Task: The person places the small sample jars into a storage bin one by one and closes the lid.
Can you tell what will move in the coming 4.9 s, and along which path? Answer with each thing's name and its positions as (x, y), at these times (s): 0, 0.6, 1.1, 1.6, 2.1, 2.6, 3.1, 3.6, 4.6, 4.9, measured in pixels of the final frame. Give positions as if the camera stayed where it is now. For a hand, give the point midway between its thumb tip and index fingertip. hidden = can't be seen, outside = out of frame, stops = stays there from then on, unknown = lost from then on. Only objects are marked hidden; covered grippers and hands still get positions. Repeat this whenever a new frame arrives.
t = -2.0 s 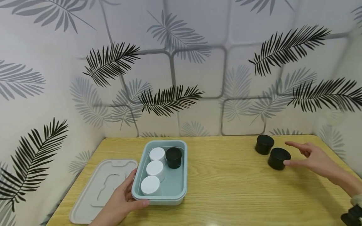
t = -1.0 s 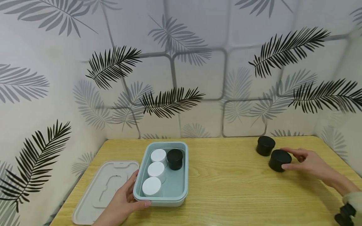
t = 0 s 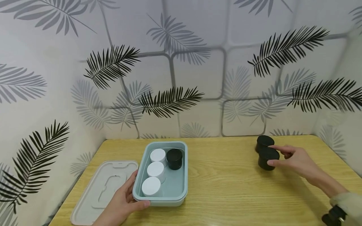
small black jar: (269, 158) (230, 155) (197, 154) (177, 157) (173, 161) (172, 164) (173, 166) (174, 169) (173, 171) (175, 172)
right hand: (262, 149) (227, 148) (196, 147) (178, 149) (173, 154) (173, 157) (174, 158) (174, 160) stops

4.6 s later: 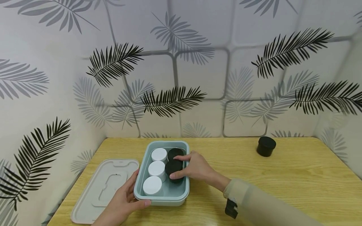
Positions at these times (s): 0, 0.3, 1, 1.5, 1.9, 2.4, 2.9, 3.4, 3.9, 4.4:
small black jar: (266, 146) (266, 146) (266, 146) (266, 146) (266, 146) (266, 146) (265, 148) (264, 148) (261, 151) (247, 153)
right hand: (175, 162) (175, 162) (217, 144) (256, 139) (262, 139) (262, 140) (261, 141) (261, 142) (257, 144) (245, 145)

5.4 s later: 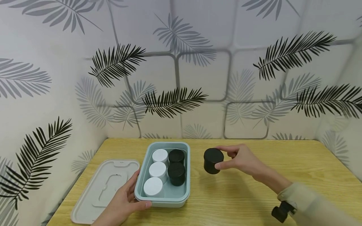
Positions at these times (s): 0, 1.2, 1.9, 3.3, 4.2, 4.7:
small black jar: (213, 161) (176, 175) (175, 181) (173, 186) (173, 188) (174, 188)
left hand: (150, 177) (149, 177) (149, 177) (149, 177) (149, 177) (142, 179)
right hand: (213, 153) (178, 165) (177, 171) (174, 177) (176, 173) (188, 177)

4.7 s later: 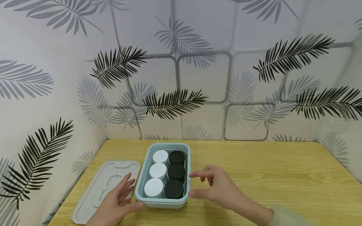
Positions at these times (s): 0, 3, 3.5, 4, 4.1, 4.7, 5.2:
white plastic bin lid: (107, 190) (105, 194) (98, 194) (124, 173) (132, 168) (163, 155) (167, 135)
right hand: (188, 178) (127, 211) (128, 214) (156, 180) (163, 175) (190, 147) (194, 131)

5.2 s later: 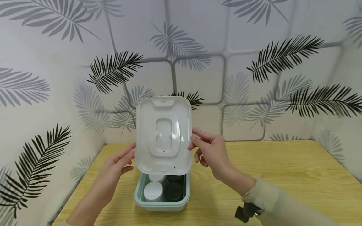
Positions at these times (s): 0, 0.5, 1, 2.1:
white plastic bin lid: (163, 136) (159, 147) (163, 164) hidden
left hand: (140, 145) (139, 145) (149, 164) unknown
right hand: (190, 132) (188, 137) (187, 159) unknown

